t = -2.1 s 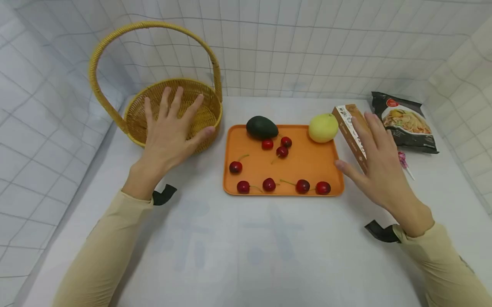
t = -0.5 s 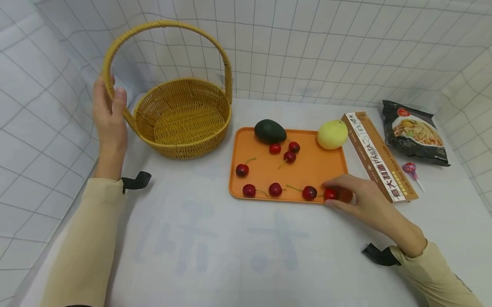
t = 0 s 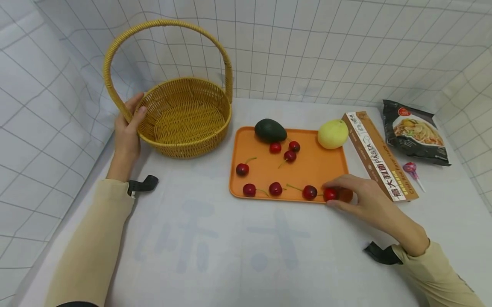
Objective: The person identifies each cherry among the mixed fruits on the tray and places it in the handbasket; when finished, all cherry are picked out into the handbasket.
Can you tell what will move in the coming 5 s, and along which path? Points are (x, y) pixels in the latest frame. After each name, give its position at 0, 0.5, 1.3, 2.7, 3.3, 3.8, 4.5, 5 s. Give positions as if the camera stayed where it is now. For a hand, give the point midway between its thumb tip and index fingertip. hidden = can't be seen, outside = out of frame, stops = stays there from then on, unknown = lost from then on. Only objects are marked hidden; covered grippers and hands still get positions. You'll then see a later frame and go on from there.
red cherry: (330, 194) (326, 182) (275, 148) (158, 128) stops
red cherry: (294, 147) (294, 147) (294, 147) (294, 147) (294, 147) (293, 144) (294, 148) (292, 135)
right hand: (319, 195) (315, 183) (264, 147) (248, 123) (282, 132) (284, 144) (284, 148) (281, 137)

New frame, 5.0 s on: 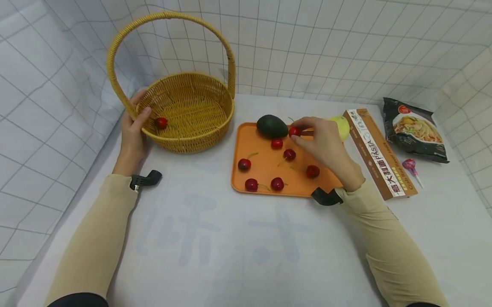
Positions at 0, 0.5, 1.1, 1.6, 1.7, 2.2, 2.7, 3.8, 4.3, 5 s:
red cherry: (294, 131) (269, 118) (225, 109) (208, 118) stops
red cherry: (289, 155) (289, 155) (289, 155) (289, 155) (289, 155) (289, 155) (289, 155) (284, 136) (247, 106) (213, 102)
right hand: (284, 133) (257, 119) (213, 111) (223, 114) (233, 115) (269, 124) (289, 140) (273, 138) (239, 106) (206, 101)

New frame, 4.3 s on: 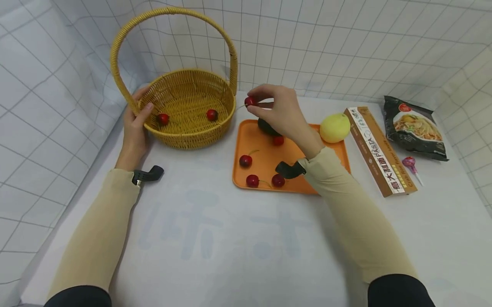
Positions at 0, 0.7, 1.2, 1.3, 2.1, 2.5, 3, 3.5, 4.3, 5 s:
red cherry: (250, 102) (216, 98) (172, 113) stops
red cherry: (245, 161) (245, 161) (245, 161) (245, 161) (245, 161) (245, 161) (245, 161) (246, 158) (231, 110) (216, 105)
right hand: (241, 103) (208, 98) (213, 93) (219, 94) (243, 119) (237, 145) (235, 161) (236, 159) (219, 111) (210, 89)

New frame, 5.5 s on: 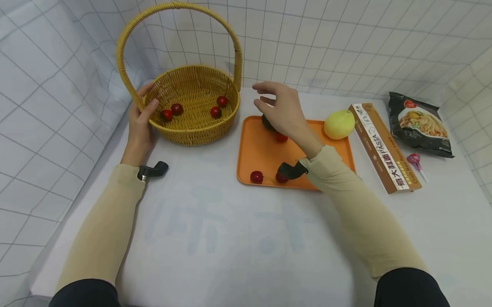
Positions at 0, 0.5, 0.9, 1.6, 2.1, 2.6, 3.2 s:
red cherry: hidden (318, 162) (318, 162) (317, 163) (312, 155) (281, 121) (230, 95)
right hand: (246, 95) (278, 109) (296, 132) (306, 163) (301, 157) (270, 123) (218, 96)

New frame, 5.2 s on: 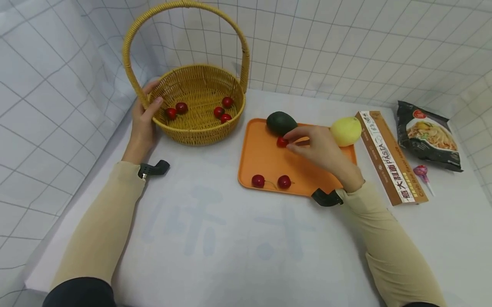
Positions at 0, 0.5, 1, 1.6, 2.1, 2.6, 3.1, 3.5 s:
red cherry: (282, 142) (265, 154) (257, 161) (258, 164) (259, 139) (245, 114) (227, 101) hidden
right hand: (278, 144) (261, 156) (252, 160) (248, 166) (248, 141) (234, 113) (217, 100) unknown

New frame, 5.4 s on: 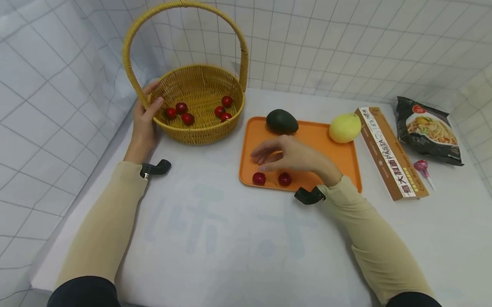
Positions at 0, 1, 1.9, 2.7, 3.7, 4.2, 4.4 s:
red cherry: (259, 178) (257, 163) (235, 99) (178, 127) stops
right hand: (248, 164) (245, 165) (225, 101) (251, 106) (271, 164) (273, 177) (274, 179)

